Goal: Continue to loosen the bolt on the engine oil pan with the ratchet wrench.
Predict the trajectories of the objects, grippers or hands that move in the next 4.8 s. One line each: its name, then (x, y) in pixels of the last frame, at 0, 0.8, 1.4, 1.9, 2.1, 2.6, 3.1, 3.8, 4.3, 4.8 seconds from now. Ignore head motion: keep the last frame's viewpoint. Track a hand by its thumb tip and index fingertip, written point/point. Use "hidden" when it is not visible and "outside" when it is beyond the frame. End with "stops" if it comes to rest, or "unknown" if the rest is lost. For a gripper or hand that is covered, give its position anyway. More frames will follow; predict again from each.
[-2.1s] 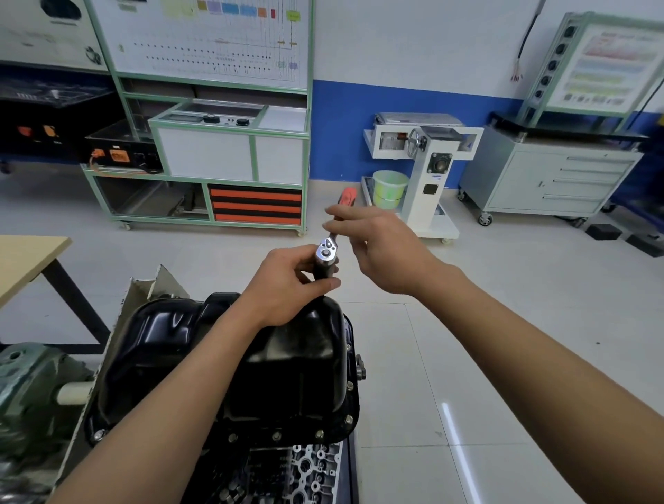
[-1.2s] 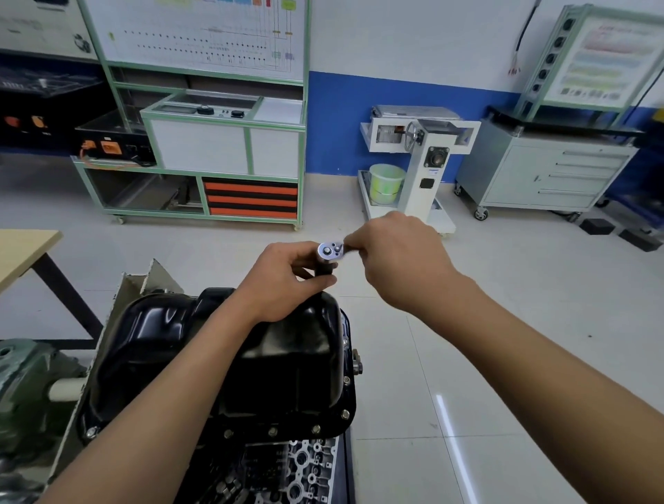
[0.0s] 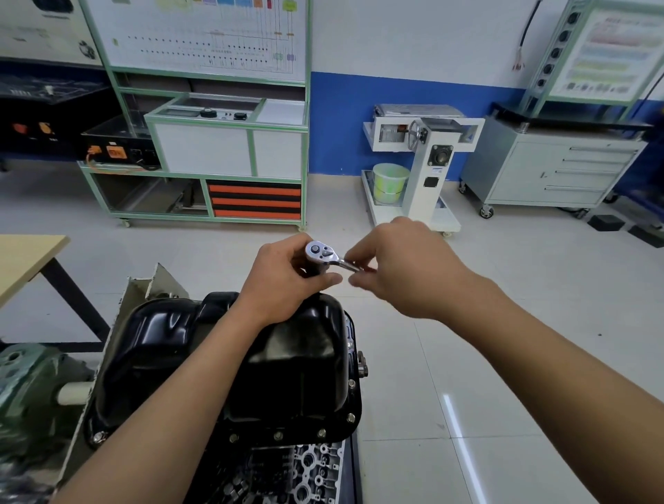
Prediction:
red-handled ratchet wrench with socket extension: (336, 261) (342, 250) (343, 257) (337, 242) (342, 254) (341, 258) (339, 244) (342, 265) (335, 246) (333, 271)
left hand: (338, 278)/(327, 263) (338, 276)/(332, 259) (339, 281)/(332, 262) (339, 279)/(330, 265) (338, 277)/(329, 263) (338, 278)/(333, 265) (338, 281)/(338, 269) (337, 282)/(338, 263) (337, 284)/(329, 268) (326, 285)/(323, 267)
right hand: (345, 269)/(343, 268) (357, 249)/(349, 250) (368, 255)/(349, 249) (360, 248)/(342, 226) (352, 276)/(352, 259) (375, 259)/(349, 252) (361, 233)/(333, 233) (348, 274)/(353, 274) (351, 248)/(324, 244) (313, 284)/(354, 294)

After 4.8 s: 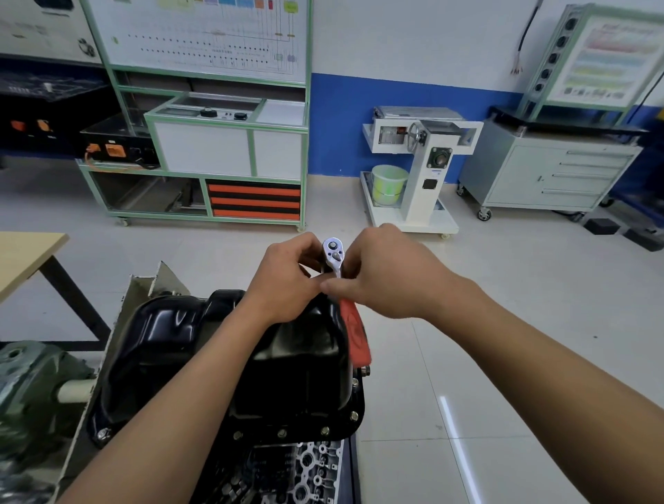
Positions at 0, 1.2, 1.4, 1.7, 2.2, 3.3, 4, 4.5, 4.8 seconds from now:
red-handled ratchet wrench with socket extension: (338, 269) (337, 270) (341, 265) (337, 245) (342, 254) (349, 241) (344, 256) (335, 242) (341, 246)
left hand: (330, 284)/(327, 266) (329, 285)/(332, 264) (340, 280)/(342, 251) (338, 278)/(347, 259) (340, 273)/(345, 259) (336, 274)/(339, 257) (341, 277)/(346, 257) (341, 277)/(343, 262) (341, 271)/(341, 257)
right hand: (319, 282)/(360, 292) (318, 280)/(363, 302) (335, 274)/(355, 282) (363, 236)/(334, 233) (342, 258)/(356, 265) (364, 241)/(347, 231) (345, 264)/(351, 264) (351, 247)/(330, 227) (348, 253)/(347, 247)

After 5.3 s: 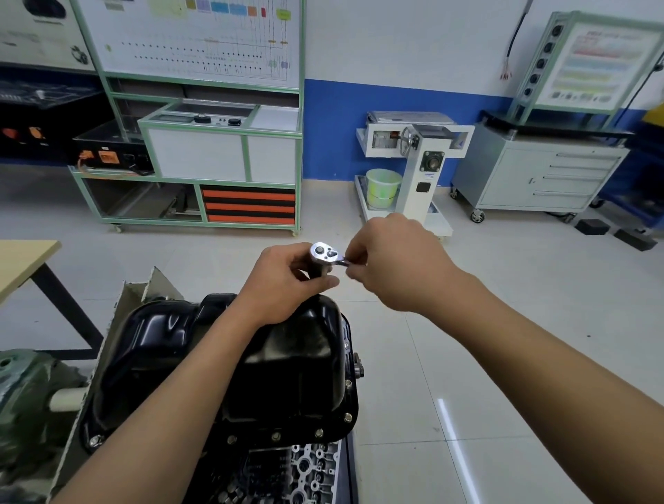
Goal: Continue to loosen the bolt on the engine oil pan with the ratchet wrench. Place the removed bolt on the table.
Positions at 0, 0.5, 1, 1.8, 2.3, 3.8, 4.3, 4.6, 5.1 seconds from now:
red-handled ratchet wrench with socket extension: (336, 260) (335, 243) (331, 264) (361, 248) (375, 246) (141, 154) outside outside outside
left hand: (334, 280)/(334, 264) (333, 282)/(332, 262) (333, 281)/(323, 266) (291, 291)/(314, 305) (301, 289)/(319, 308) (65, 262)/(48, 265) outside outside outside
right hand: (347, 261)/(346, 261) (340, 250)/(331, 232) (316, 276)/(342, 273) (366, 249)/(357, 254) (382, 250)/(365, 252) (159, 177)/(133, 160) outside outside outside

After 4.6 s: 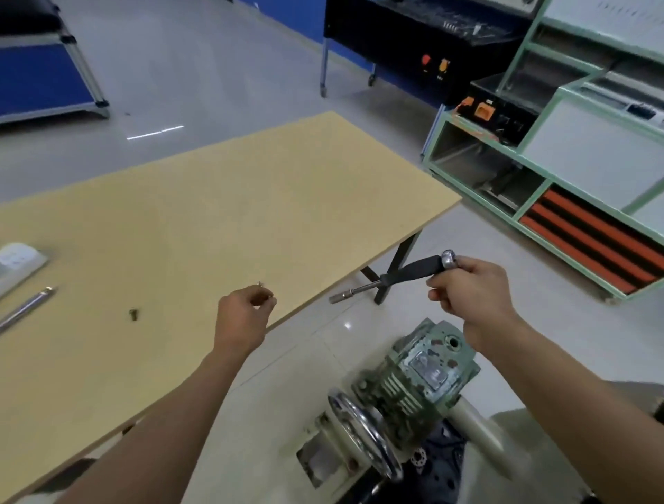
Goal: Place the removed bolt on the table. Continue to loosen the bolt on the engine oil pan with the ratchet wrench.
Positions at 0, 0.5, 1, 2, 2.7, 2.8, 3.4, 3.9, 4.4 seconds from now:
red-handled ratchet wrench with socket extension: (430, 266) (388, 284) (560, 258) hidden hidden hidden hidden hidden hidden
small metal bolt: (272, 297) (245, 303) (263, 320) hidden hidden hidden hidden hidden hidden
left hand: (271, 301)/(274, 302) (245, 310)/(244, 307) (465, 286)/(468, 245) unknown
right hand: (430, 286)/(426, 277) (391, 300)/(385, 291) (569, 283)/(565, 278) unknown

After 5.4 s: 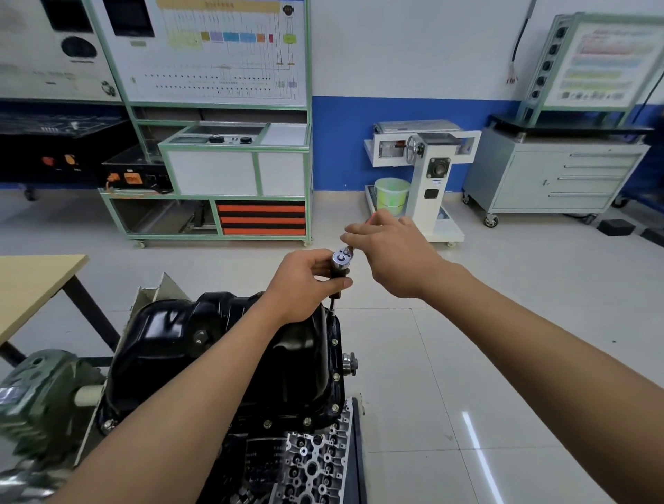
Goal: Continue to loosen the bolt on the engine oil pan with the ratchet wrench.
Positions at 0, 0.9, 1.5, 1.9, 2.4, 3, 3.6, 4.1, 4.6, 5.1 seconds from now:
red-handled ratchet wrench with socket extension: (345, 254) (350, 259) (350, 252) (354, 258) (354, 264) (346, 260) (348, 251) (352, 271) (349, 276) (342, 249)
right hand: (373, 249)/(341, 236) (376, 253)/(375, 267) (390, 253)/(370, 254) (401, 267)/(386, 269) (391, 281)/(388, 285) (387, 256)/(365, 264) (387, 247)/(351, 237) (370, 291)/(385, 298) (363, 306)/(387, 313) (382, 253)/(346, 228)

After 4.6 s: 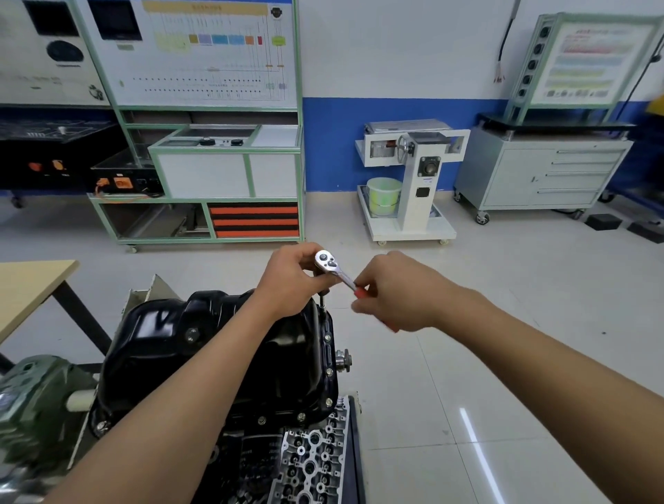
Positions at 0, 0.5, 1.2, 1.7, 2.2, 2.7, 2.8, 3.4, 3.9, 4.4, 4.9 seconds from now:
red-handled ratchet wrench with socket extension: (338, 271) (331, 245) (341, 266) (336, 265) (331, 248) (340, 261) (338, 270) (337, 257) (336, 245) (323, 275) (333, 260)
left hand: (338, 278)/(331, 272) (326, 275)/(331, 262) (338, 275)/(328, 266) (332, 276)/(329, 270) (332, 279)/(335, 269) (337, 275)/(332, 265) (338, 275)/(330, 267) (331, 279)/(334, 266) (332, 276)/(331, 260) (325, 276)/(310, 266) (330, 273)/(329, 265)
right hand: (352, 300)/(376, 306) (371, 248)/(335, 225) (352, 287)/(368, 285) (367, 274)/(373, 284) (372, 243)/(330, 231) (369, 269)/(370, 274) (348, 289)/(366, 293) (376, 252)/(356, 251) (373, 258)/(346, 223) (310, 305)/(336, 307) (359, 264)/(352, 265)

